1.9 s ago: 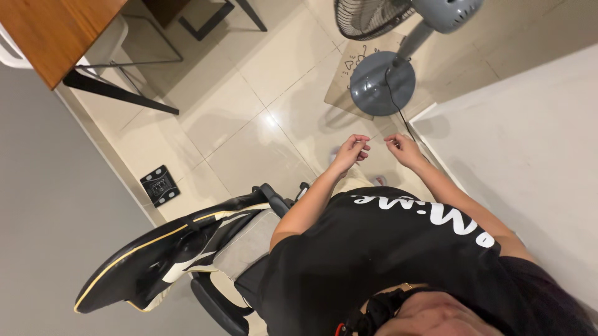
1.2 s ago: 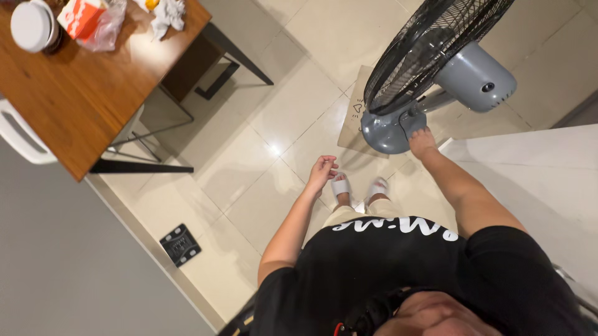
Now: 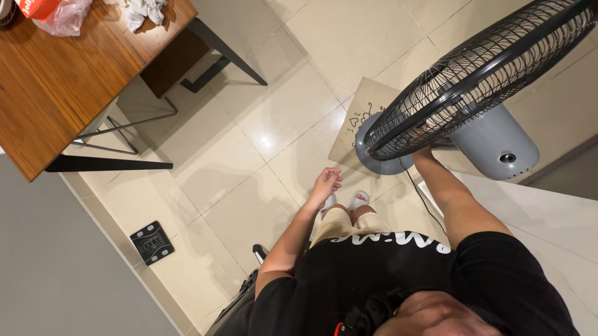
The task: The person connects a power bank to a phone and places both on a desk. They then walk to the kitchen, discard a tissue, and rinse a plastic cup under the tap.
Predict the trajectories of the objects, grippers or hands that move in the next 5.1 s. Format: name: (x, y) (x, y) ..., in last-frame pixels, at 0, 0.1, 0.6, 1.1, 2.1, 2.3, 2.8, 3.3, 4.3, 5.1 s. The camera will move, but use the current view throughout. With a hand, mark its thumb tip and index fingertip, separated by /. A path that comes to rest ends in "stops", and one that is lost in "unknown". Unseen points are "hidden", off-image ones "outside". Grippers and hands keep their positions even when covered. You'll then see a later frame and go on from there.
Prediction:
left hand: (337, 174)/(339, 171) (337, 174)/(339, 172) (335, 179)/(338, 177) (336, 186)/(339, 184) (325, 200)/(328, 195) (313, 200)/(317, 195) (237, 183)/(243, 177) (192, 153)/(195, 149) (152, 60)/(156, 60) (137, 44)/(142, 43)
right hand: (402, 122)/(402, 109) (402, 124)/(402, 110) (401, 126)/(402, 115) (398, 155)/(398, 145) (357, 204)/(353, 191) (339, 206)/(333, 193) (231, 184)/(226, 175) (189, 135)/(187, 127) (147, 30)/outside (145, 34)/(154, 13)

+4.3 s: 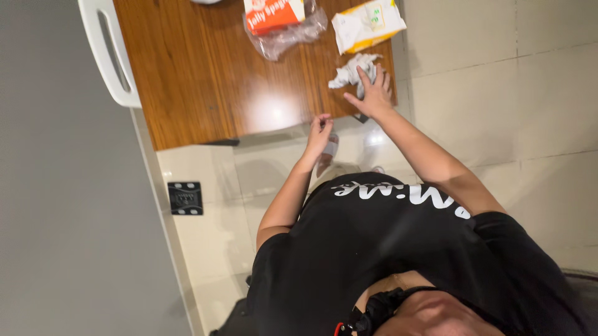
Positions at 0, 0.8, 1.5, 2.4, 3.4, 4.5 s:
crumpled white tissue: (355, 73) (354, 77) (370, 83) (569, 165) outside outside
left hand: (330, 121)/(329, 117) (323, 96)/(323, 92) (336, 92)/(337, 89) (525, 136)/(524, 135) outside outside
right hand: (345, 98)/(359, 67) (333, 90)/(350, 73) (366, 86)/(373, 78) (587, 166)/(584, 159) outside outside

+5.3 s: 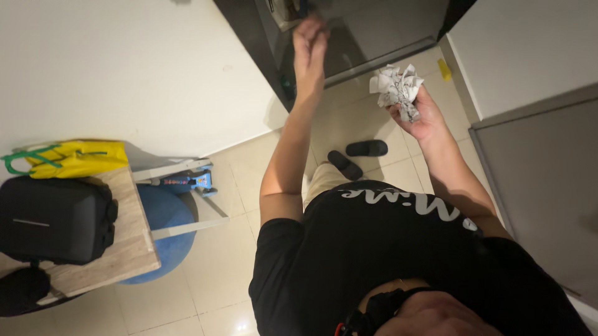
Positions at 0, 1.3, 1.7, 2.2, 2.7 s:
crumpled white tissue: (397, 90) outside outside outside outside
dark door: (369, 33) outside stops
left hand: (320, 39)/(314, 20) outside outside outside outside
right hand: (412, 79)/(395, 79) outside outside outside outside

